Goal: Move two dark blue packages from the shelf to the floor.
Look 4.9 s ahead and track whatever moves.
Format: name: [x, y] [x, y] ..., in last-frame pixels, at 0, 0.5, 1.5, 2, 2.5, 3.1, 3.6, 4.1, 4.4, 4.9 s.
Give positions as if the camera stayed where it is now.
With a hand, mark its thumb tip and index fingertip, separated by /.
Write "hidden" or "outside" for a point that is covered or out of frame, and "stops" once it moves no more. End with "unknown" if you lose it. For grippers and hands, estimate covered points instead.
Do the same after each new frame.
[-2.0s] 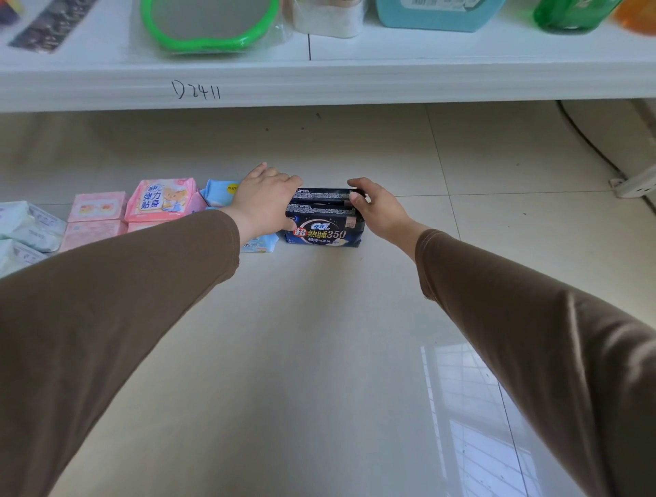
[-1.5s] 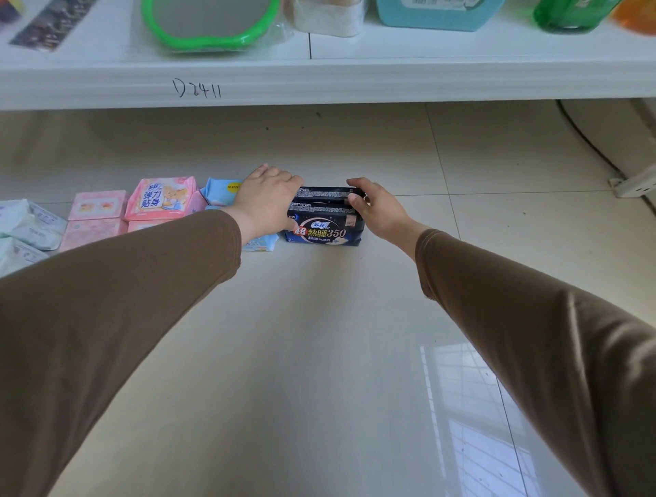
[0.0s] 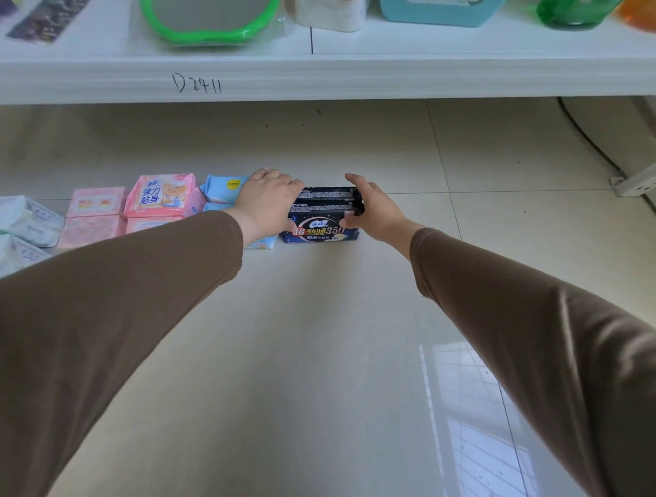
left hand: [294, 228]/[295, 190] [294, 226]/[295, 184] [294, 234]/[295, 178] [187, 222]/[189, 59] unknown
right hand: [345, 220]/[348, 175] [343, 221]/[351, 174] [347, 227]/[362, 173] [389, 195]/[416, 53] unknown

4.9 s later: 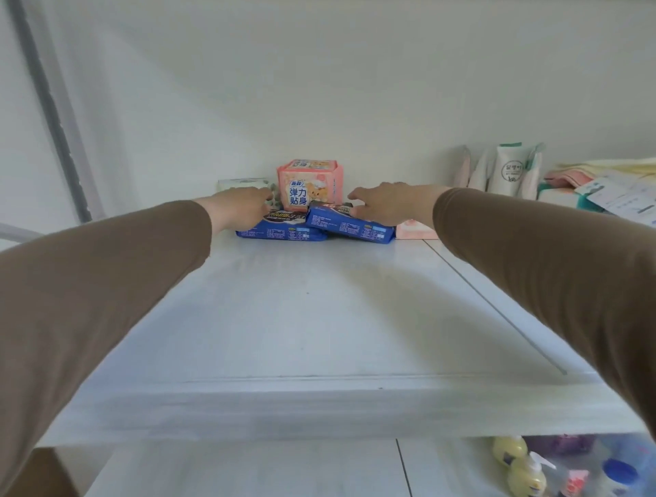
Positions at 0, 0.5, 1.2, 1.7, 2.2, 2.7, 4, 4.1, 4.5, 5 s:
dark blue sanitary pad package: [281, 227] [272, 222] [267, 233] [246, 250] outside outside outside outside outside outside
dark blue sanitary pad package: [351, 222] [344, 227] [340, 244] [384, 255] outside outside outside outside outside outside
left hand: [267, 203]/[266, 198] [272, 227]/[261, 191] [261, 227]/[260, 209] [229, 256]/[223, 222] unknown
right hand: [352, 207]/[352, 194] [335, 228]/[339, 191] [373, 246]/[368, 218] [424, 264]/[427, 237] outside outside outside outside outside outside

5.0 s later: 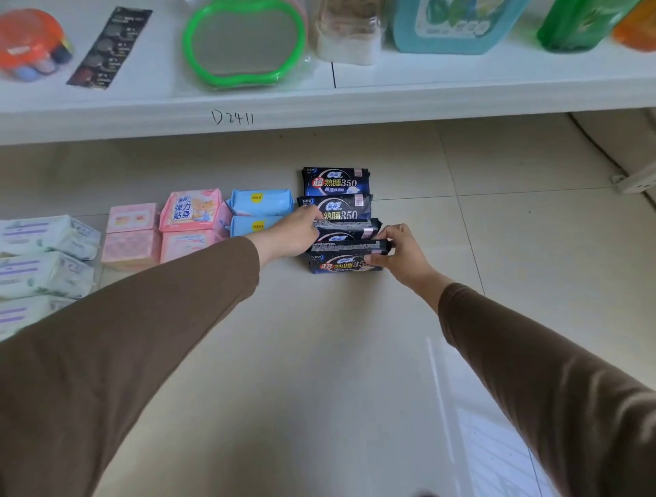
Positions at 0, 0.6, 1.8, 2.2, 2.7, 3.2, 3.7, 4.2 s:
left hand: [314, 226]/[320, 217] [315, 251]/[319, 223] [325, 262]/[325, 215] [328, 264]/[326, 210] [329, 265]/[327, 208] [332, 265]/[329, 208] [326, 258]/[323, 221] [323, 260]/[328, 191]
right hand: [368, 261]/[378, 246] [360, 252]/[370, 214] [350, 249]/[370, 213] [348, 245]/[370, 212] [351, 239]/[372, 208] [355, 214]/[372, 194] [352, 198]/[361, 183] [359, 190]/[359, 199]

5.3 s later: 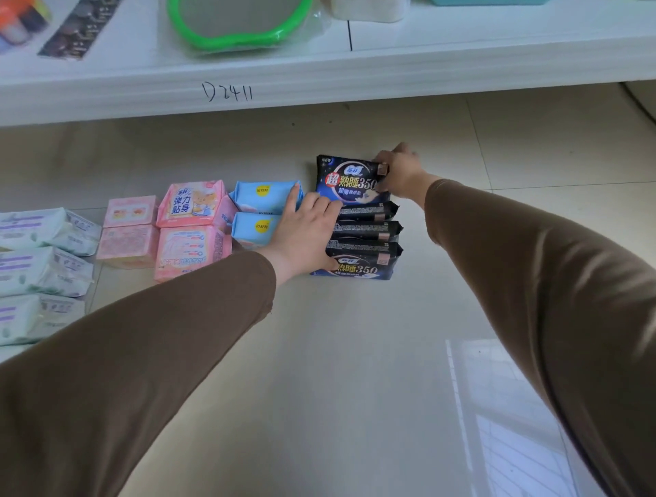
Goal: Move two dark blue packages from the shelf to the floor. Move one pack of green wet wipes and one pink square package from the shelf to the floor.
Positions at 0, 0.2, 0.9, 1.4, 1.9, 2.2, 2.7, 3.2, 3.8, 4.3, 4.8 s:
dark blue sanitary pad package: [356, 213] [356, 207] [355, 198] [355, 203] [354, 203] [354, 203] [354, 203] [349, 198] stops
dark blue sanitary pad package: [359, 231] [361, 223] [359, 216] [359, 220] [359, 222] [359, 221] [358, 221] [350, 217] stops
dark blue sanitary pad package: [356, 260] [357, 252] [359, 248] [359, 250] [359, 252] [359, 252] [358, 251] [348, 246] stops
left hand: [337, 264]/[335, 206] [341, 254]/[335, 197] [342, 256]/[333, 177] [342, 258]/[336, 191] [340, 256]/[337, 191] [342, 256]/[338, 191] [342, 257]/[339, 190] [339, 263]/[331, 184] unknown
right hand: [380, 187]/[374, 164] [378, 177]/[373, 174] [371, 178]/[368, 166] [374, 180]/[365, 180] [371, 181]/[362, 177] [371, 182]/[363, 177] [369, 184]/[361, 174] [375, 191]/[376, 165] unknown

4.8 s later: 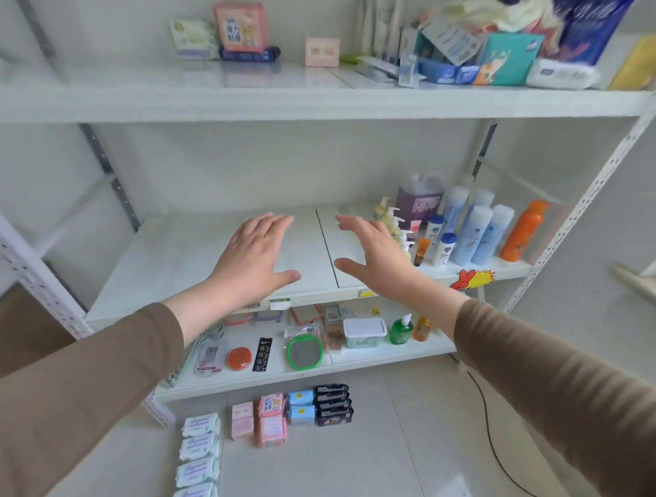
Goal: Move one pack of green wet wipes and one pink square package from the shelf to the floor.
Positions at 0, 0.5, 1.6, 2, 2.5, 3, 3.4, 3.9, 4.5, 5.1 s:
pale green wet wipes pack: [195, 39] [195, 39] [195, 39] [195, 39] [195, 39] [189, 38] [180, 31] [183, 29] [195, 85] [207, 263]
pink square package: [241, 27] [241, 27] [241, 27] [241, 27] [241, 27] [245, 30] [245, 20] [275, 30] [315, 94] [297, 254]
left hand: [300, 270]/[289, 212] [312, 112]/[300, 55] [228, 14]/outside [212, 28]/outside [193, 40]/[184, 1] [190, 41]/[177, 27] [178, 37]/[171, 17] [176, 36]/[169, 0] [183, 96]/[178, 41] [197, 275]/[199, 227]
right hand: [336, 259]/[340, 216] [335, 104]/[336, 72] [275, 0]/outside [255, 19]/outside [235, 32]/outside [240, 34]/[254, 16] [241, 21]/outside [271, 31]/outside [314, 95]/[328, 57] [296, 262]/[307, 220]

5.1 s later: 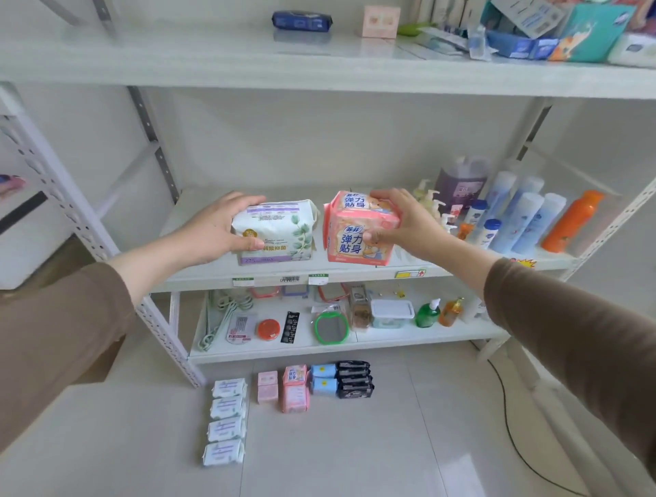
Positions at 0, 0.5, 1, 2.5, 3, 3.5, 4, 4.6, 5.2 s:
pale green wet wipes pack: [275, 232] [268, 309] [265, 368] [226, 485] [223, 481] [228, 482] [241, 484] hidden hidden
pink square package: [361, 229] [337, 299] [321, 352] [274, 448] [276, 444] [284, 443] [295, 440] [296, 431] [296, 425]
left hand: [264, 243]/[266, 197] [258, 323]/[259, 282] [255, 384]/[253, 346] outside/[221, 469] [214, 495]/[219, 470] [234, 491]/[229, 458] [286, 457]/[284, 419] [288, 447]/[287, 418] [288, 442]/[287, 412]
right hand: [362, 236]/[371, 195] [338, 312]/[344, 273] [322, 366]/[324, 323] [275, 463]/[277, 428] [277, 456]/[279, 425] [284, 456]/[287, 425] [296, 453]/[299, 422] [300, 443]/[299, 414] [305, 436]/[305, 411]

